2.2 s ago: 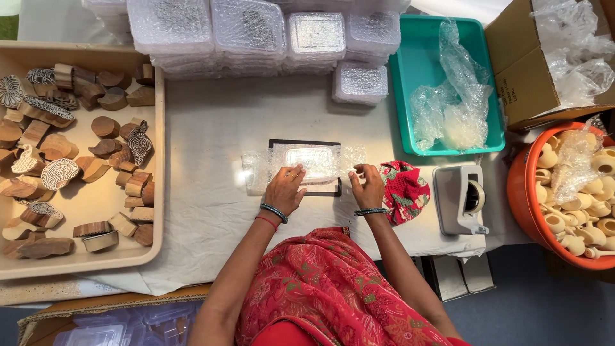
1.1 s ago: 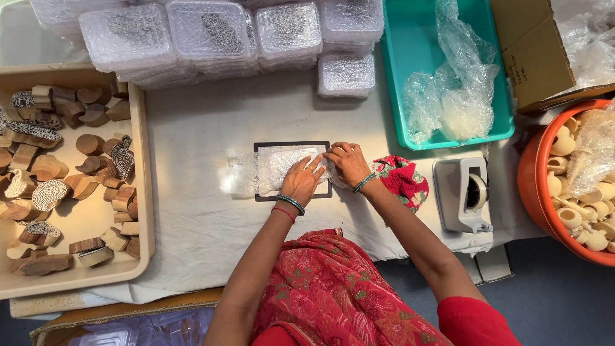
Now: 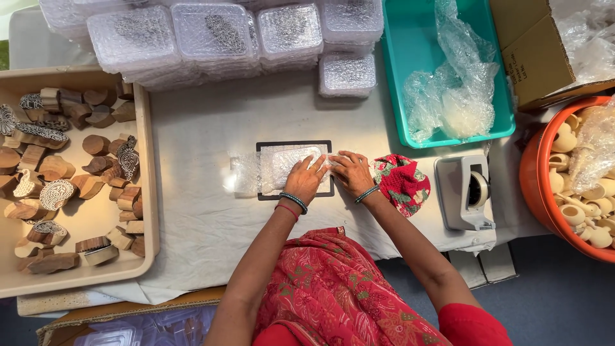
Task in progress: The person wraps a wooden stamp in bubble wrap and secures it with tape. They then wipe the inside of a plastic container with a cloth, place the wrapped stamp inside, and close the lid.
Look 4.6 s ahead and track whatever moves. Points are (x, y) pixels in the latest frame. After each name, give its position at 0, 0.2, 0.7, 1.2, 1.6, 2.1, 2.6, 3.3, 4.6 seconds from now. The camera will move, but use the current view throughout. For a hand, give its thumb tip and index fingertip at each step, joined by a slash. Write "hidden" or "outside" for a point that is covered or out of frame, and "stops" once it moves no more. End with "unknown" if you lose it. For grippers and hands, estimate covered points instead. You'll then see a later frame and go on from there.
left hand: (319, 179)/(326, 166) (316, 179)/(326, 166) (314, 179)/(326, 166) (316, 178)/(326, 165) (317, 172)/(310, 147) (304, 164)/(289, 141) (293, 160)/(283, 138) (297, 183)/(297, 161) (298, 191)/(294, 169)
right hand: (332, 175)/(328, 166) (331, 170)/(332, 166) (330, 172)/(342, 159) (331, 162)/(334, 152) (317, 164)/(323, 153) (300, 190)/(303, 164) (320, 166)/(316, 152) (309, 174)/(301, 156) (294, 193)/(294, 164)

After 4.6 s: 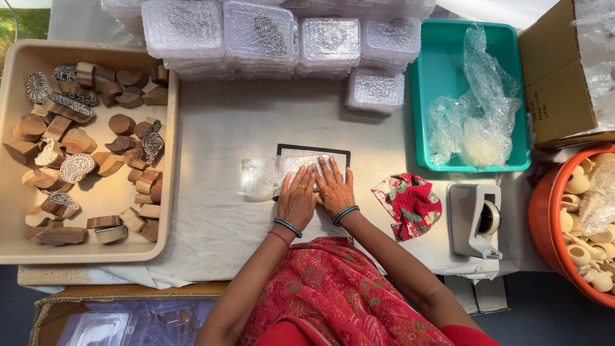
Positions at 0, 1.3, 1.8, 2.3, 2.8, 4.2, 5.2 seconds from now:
strip of clear tape: hidden hidden hidden hidden hidden (493, 267) (493, 245)
left hand: (315, 193)/(314, 171) (311, 201)/(308, 178) (313, 201)/(308, 175) (306, 199)/(308, 176) (316, 205)/(312, 176) (309, 199)/(311, 172) (307, 201)/(310, 174)
right hand: (309, 194)/(313, 165) (311, 181)/(306, 158) (313, 172)/(306, 150) (314, 170)/(308, 160) (343, 169)/(338, 161) (499, 262)/(499, 269) (489, 252)/(496, 260)

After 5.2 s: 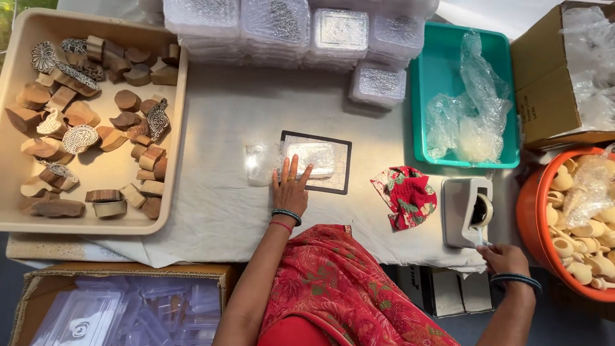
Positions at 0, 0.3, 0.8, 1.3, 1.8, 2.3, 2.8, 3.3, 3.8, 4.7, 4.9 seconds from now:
bubble-wrapped clear plastic container: (310, 161) (313, 159) (307, 159) (306, 158) (307, 158) (296, 161) (291, 161) (295, 160) stops
strip of clear tape: (481, 240) (342, 168) (305, 156) (305, 156) hidden hidden hidden hidden hidden hidden hidden
left hand: (306, 191)/(310, 164) (305, 191)/(313, 164) (300, 188)/(314, 168) (300, 188)/(314, 163) (305, 192)/(309, 165) (281, 182)/(266, 181) (265, 165)/(242, 160) (264, 162)/(250, 151) (259, 162)/(249, 148) (261, 154)/(252, 151) (259, 156)/(251, 152)
right hand: (477, 247)/(483, 255) (347, 168)/(352, 173) (307, 155)/(314, 154) (305, 156)/(320, 148) (319, 156)/(324, 147) (282, 157)/(280, 135) (285, 166)/(267, 153) (283, 148)/(282, 135) (283, 159)/(277, 151) (286, 156)/(284, 142) (277, 166)/(272, 147)

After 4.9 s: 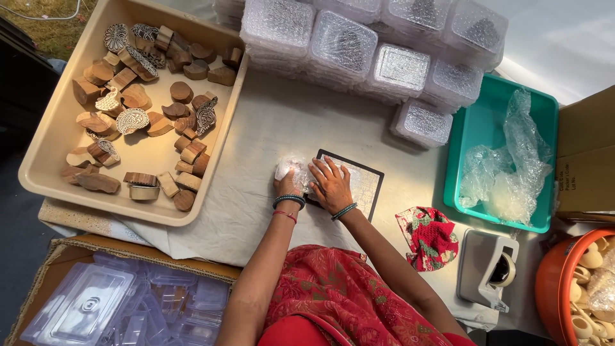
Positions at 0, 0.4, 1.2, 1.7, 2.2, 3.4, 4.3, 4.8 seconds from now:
left hand: (292, 169)/(285, 163) (288, 159)/(288, 162) (296, 161)/(296, 152) (304, 163)/(303, 155) (346, 186)/(324, 158) (322, 190)/(316, 163) (323, 186)/(325, 162) (328, 185)/(332, 168)
right hand: (311, 183)/(311, 165) (306, 193)/(295, 175) (304, 189)/(302, 179) (324, 185)/(335, 164) (344, 184)/(344, 165) (327, 176)/(334, 171) (333, 171)/(339, 173) (336, 175)/(340, 159)

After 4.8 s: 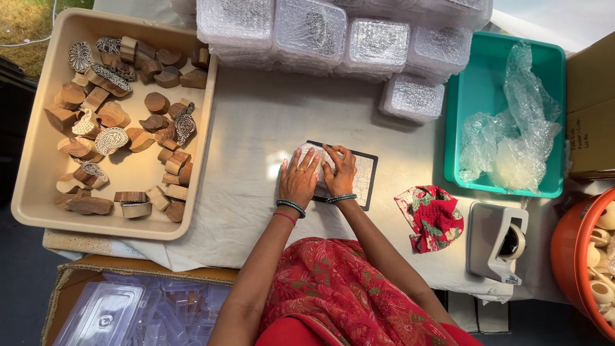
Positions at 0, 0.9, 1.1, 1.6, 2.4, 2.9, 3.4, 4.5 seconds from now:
left hand: (316, 175)/(317, 156) (312, 180)/(299, 155) (311, 170)/(306, 148) (321, 170)/(321, 149) (322, 171)/(323, 150) (321, 175)/(321, 154) (321, 179)/(322, 154) (320, 175)/(322, 149)
right hand: (322, 164)/(324, 146) (319, 178)/(323, 154) (319, 178)/(323, 155) (336, 166)/(338, 146) (325, 178)/(323, 156) (324, 177)/(323, 157) (323, 176)/(325, 156) (510, 263)/(509, 264)

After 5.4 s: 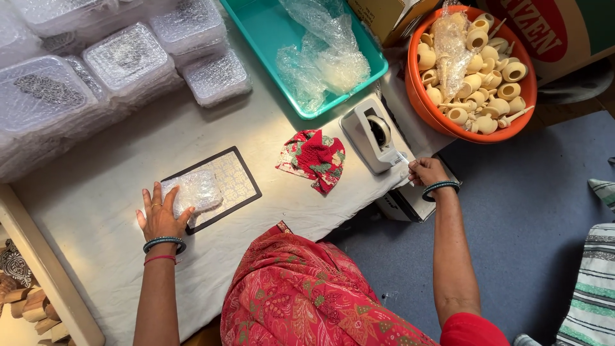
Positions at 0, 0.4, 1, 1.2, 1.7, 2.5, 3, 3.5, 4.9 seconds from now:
bubble-wrapped clear plastic container: (192, 195) (190, 196) (193, 192) (193, 194) (196, 197) (199, 197) (199, 195) (198, 196) (208, 197)
strip of clear tape: (405, 161) (398, 164) (403, 150) (364, 157) (241, 181) (201, 192) hidden hidden hidden
left hand: (195, 210)/(177, 188) (193, 211)/(176, 188) (199, 207)/(180, 186) (200, 207)/(181, 186) (202, 209)/(183, 187) (204, 212)/(182, 189) (203, 211)/(183, 188) (186, 208)/(158, 191) (182, 198)/(158, 190)
right hand: (409, 162)/(409, 168) (400, 166)/(402, 173) (406, 154)/(409, 156) (415, 173)/(423, 175) (244, 178)/(253, 179) (200, 194)/(219, 182) (193, 190)/(201, 160) (211, 179)/(227, 160) (214, 200)/(223, 168)

